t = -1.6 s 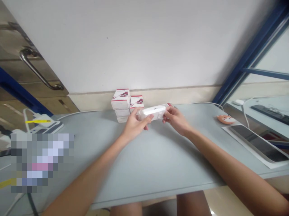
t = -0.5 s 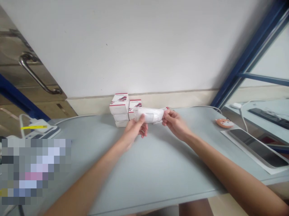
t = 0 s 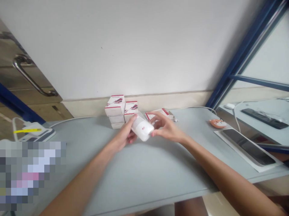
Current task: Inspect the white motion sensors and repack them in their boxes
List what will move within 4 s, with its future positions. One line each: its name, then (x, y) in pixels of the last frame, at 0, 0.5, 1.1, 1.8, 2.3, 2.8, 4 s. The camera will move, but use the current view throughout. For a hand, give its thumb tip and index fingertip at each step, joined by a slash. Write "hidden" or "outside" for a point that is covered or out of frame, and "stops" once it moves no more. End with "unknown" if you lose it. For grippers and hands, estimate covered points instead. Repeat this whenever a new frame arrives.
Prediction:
white motion sensor in plastic wrap: (143, 127) (149, 114) (175, 101) (154, 112) (154, 110) (149, 113) hidden
red and white sensor box: (158, 115) (158, 115) (163, 113) (140, 124) (139, 124) (138, 122) (142, 131)
left hand: (137, 114)/(136, 130) (138, 102)/(144, 108) (165, 118)/(160, 107) (145, 131)/(140, 121) (144, 131)/(140, 123) (143, 128)/(137, 121) (147, 133)/(133, 125)
right hand: (148, 136)/(147, 116) (149, 130)/(147, 112) (171, 107)/(174, 98) (156, 121)/(154, 106) (153, 120)/(165, 100) (158, 115)/(152, 114) (168, 117)/(167, 118)

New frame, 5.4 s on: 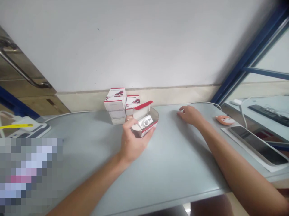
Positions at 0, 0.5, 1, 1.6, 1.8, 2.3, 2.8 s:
red and white sensor box: (145, 123) (144, 124) (147, 125) (144, 125) (145, 126) (146, 127) (147, 128)
left hand: (151, 128)/(138, 124) (151, 128)/(143, 121) (153, 130)/(148, 126) (150, 125)/(131, 104) (149, 126)/(135, 105) (150, 127)/(144, 116) (152, 129)/(145, 115)
right hand: (179, 112)/(180, 111) (162, 118)/(150, 116) (160, 119)/(149, 119) (153, 121)/(151, 108) (154, 122)/(145, 110) (154, 121)/(155, 105) (154, 119)/(153, 120)

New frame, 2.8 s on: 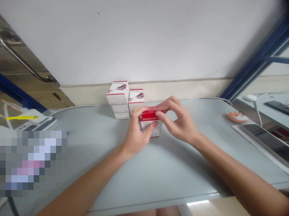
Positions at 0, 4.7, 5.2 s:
red and white sensor box: (150, 123) (210, 86) (208, 87)
red and white sensor box: (118, 92) (194, 85) (192, 86)
stack of red and white boxes: (127, 107) (203, 100) (201, 102)
left hand: (156, 123)/(149, 109) (195, 98)/(182, 87) (193, 98)/(180, 88)
right hand: (158, 113)/(157, 114) (225, 87)/(209, 86) (223, 87)/(204, 89)

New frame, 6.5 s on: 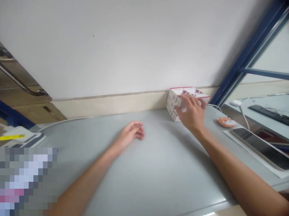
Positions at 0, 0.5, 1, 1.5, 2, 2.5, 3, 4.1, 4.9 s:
red and white sensor box: (181, 98) (140, 122) (147, 127) (152, 129) (159, 134) (162, 147) (150, 136) (145, 128) (141, 123)
small white mounting bracket: hidden hidden hidden hidden hidden hidden (151, 136) (150, 128) (155, 130)
left hand: (141, 128)/(141, 126) (143, 123)/(145, 119) (154, 135)/(148, 124) (154, 136)/(147, 123) (151, 141)/(153, 127) (154, 151)/(165, 153) (156, 143)/(149, 127) (146, 132)/(143, 127) (140, 129)/(137, 122)
right hand: (179, 105)/(178, 97) (159, 120)/(162, 118) (154, 131)/(153, 114) (157, 126)/(153, 124) (169, 120)/(163, 131) (156, 118)/(155, 128) (160, 139)/(152, 136) (156, 126)/(150, 124) (161, 123)/(156, 121)

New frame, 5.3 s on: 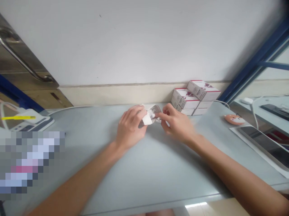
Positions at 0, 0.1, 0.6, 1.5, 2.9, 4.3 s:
red and white sensor box: (148, 116) (148, 116) (148, 116) (149, 115) (150, 119) (127, 110)
left hand: (144, 120)/(147, 113) (144, 120)/(146, 112) (145, 119)/(146, 112) (145, 120)/(146, 113) (145, 123)/(153, 117) (128, 110)/(127, 100)
right hand: (165, 120)/(156, 116) (165, 118)/(157, 115) (161, 118)/(155, 110) (165, 116)/(164, 117) (158, 115)/(158, 113) (173, 102)/(175, 106)

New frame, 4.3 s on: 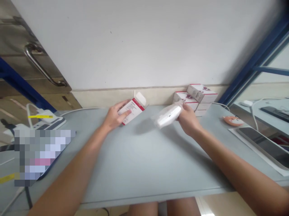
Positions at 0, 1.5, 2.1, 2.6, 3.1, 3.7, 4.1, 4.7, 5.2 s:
red and white sensor box: (131, 110) (126, 114) stops
white motion sensor with antenna: (168, 116) (146, 112) (148, 119) (160, 133) (160, 134) (161, 137) stops
clear plastic bag: (166, 117) (188, 92) (167, 104) (154, 112) stops
left hand: (132, 111)/(131, 102) (144, 111)/(144, 110) (144, 113)/(153, 113) (154, 127)/(163, 125) (156, 124)/(167, 126) (156, 129)/(167, 129) (156, 129)/(167, 130) (154, 129)/(168, 126) (154, 130)/(167, 128)
right hand: (173, 103)/(175, 107) (202, 94)/(202, 94) (164, 110)/(159, 108) (183, 97)/(179, 100) (214, 85)/(210, 88) (215, 82)/(209, 89) (215, 81)/(213, 93) (216, 84)/(209, 91) (215, 85)/(215, 89)

